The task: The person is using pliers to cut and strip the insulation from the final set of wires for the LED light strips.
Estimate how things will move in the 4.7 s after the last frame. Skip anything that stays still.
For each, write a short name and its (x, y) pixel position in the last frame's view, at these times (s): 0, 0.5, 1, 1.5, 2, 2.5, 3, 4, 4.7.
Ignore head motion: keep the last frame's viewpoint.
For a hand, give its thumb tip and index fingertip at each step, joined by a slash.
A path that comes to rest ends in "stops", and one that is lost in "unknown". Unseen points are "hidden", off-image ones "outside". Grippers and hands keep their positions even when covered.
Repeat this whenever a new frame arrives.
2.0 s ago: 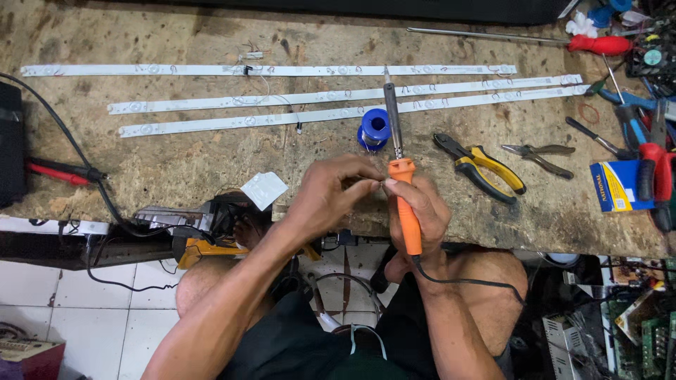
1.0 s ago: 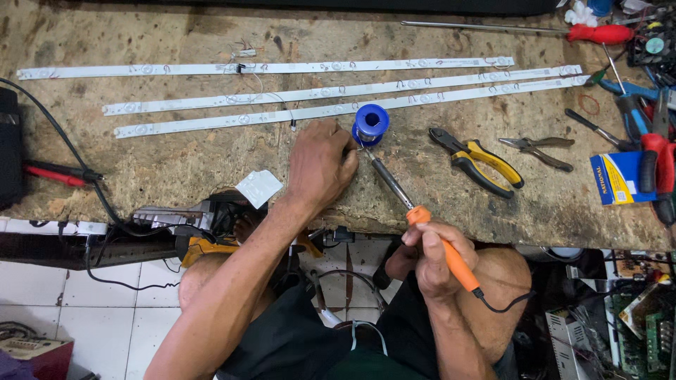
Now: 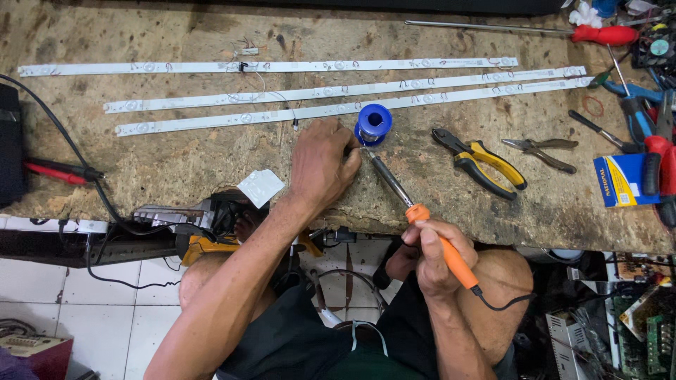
orange soldering iron: (418, 215) (418, 215) (461, 181) (378, 99) (464, 130) (429, 181) (412, 184) (405, 182) (395, 179)
blue solder spool: (373, 125) (373, 125) (373, 125) (368, 130) (417, 140) stops
white LED strip: (354, 108) (354, 108) (354, 108) (357, 116) (370, 115) stops
thin wire with black end: (293, 114) (293, 114) (297, 122) (312, 124) hidden hidden hidden hidden hidden
left hand: (357, 151)/(352, 151) (356, 151)/(351, 151) (308, 127)/(308, 127) (320, 130)/(318, 129) (332, 118)/(333, 114) (336, 115)/(340, 108) (335, 117)/(340, 110) (327, 117)/(329, 112) (330, 113)/(332, 114)
right hand: (427, 232)/(419, 226) (426, 232)/(418, 226) (450, 208)/(454, 193) (368, 138)/(363, 109) (433, 169)/(444, 140) (430, 191)/(424, 188) (421, 190)/(412, 185) (412, 191)/(404, 186) (399, 188)/(393, 185)

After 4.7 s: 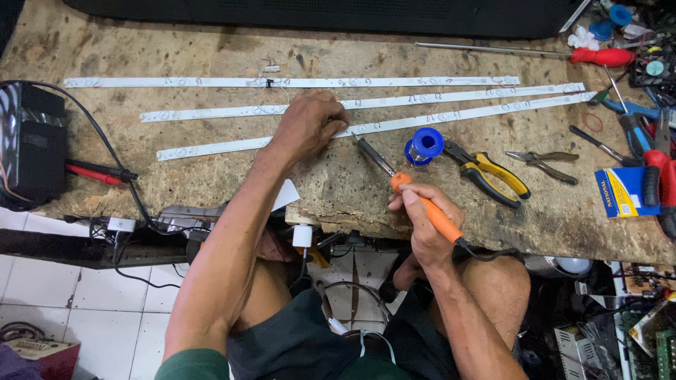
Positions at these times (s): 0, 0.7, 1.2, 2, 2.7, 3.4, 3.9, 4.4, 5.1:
orange soldering iron: (404, 184) (400, 183) (447, 201) (396, 181) (394, 181) (395, 181) (403, 184) (408, 185) (409, 185)
right hand: (407, 192)/(402, 189) (405, 192)/(400, 189) (460, 216)/(450, 209) (401, 187)/(395, 185) (401, 186)/(394, 185) (403, 188)/(396, 185) (410, 192)/(404, 187) (415, 194)/(408, 189) (416, 194)/(409, 190)

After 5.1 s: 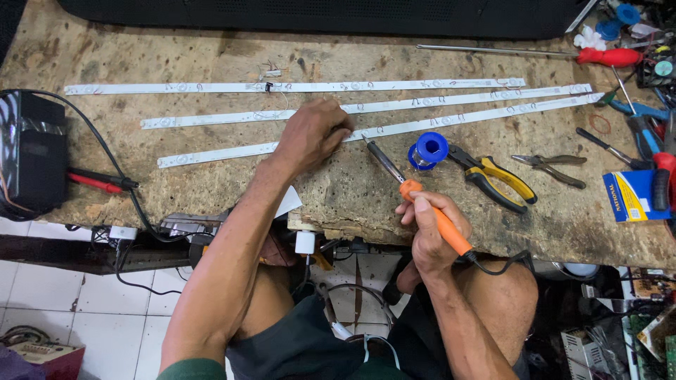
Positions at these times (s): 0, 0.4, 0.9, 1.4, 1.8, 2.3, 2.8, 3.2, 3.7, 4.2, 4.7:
right hand: (419, 200)/(412, 196) (416, 198)/(408, 194) (410, 195)/(402, 192) (409, 194)/(401, 192) (409, 194)/(401, 193) (408, 195)/(400, 194) (410, 196)/(402, 194) (406, 194)/(400, 193) (417, 201)/(410, 196) (420, 203)/(414, 197) (425, 206)/(417, 199)

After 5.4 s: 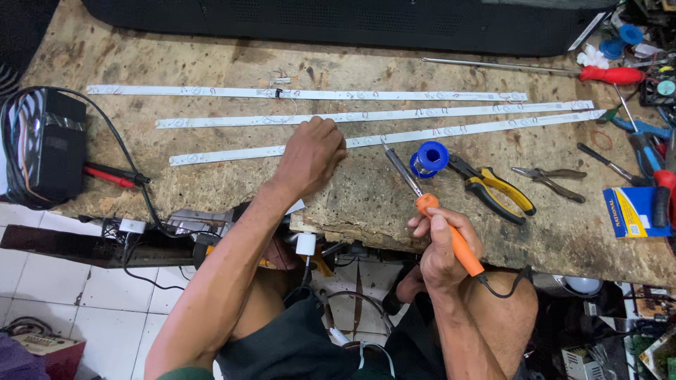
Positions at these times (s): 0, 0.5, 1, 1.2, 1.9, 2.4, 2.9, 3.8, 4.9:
orange soldering iron: (429, 205) (430, 207) (431, 209) (433, 209) (415, 196) (391, 166) (391, 169) (386, 169) (384, 169)
thin wire with black end: hidden hidden (321, 123) (323, 122) (329, 132) (336, 129) stops
left hand: (344, 152)/(337, 152) (337, 152)/(334, 156) (343, 155)/(336, 164) (339, 150)/(338, 157) (332, 117)/(336, 115) (335, 114)/(338, 113) (338, 118)/(343, 117) stops
right hand: (436, 219)/(429, 211) (438, 222)/(431, 214) (440, 225)/(433, 216) (442, 224)/(436, 216) (423, 204)/(416, 200) (399, 170)/(392, 168) (398, 175)/(392, 173) (392, 173)/(385, 174) (391, 171)/(385, 172)

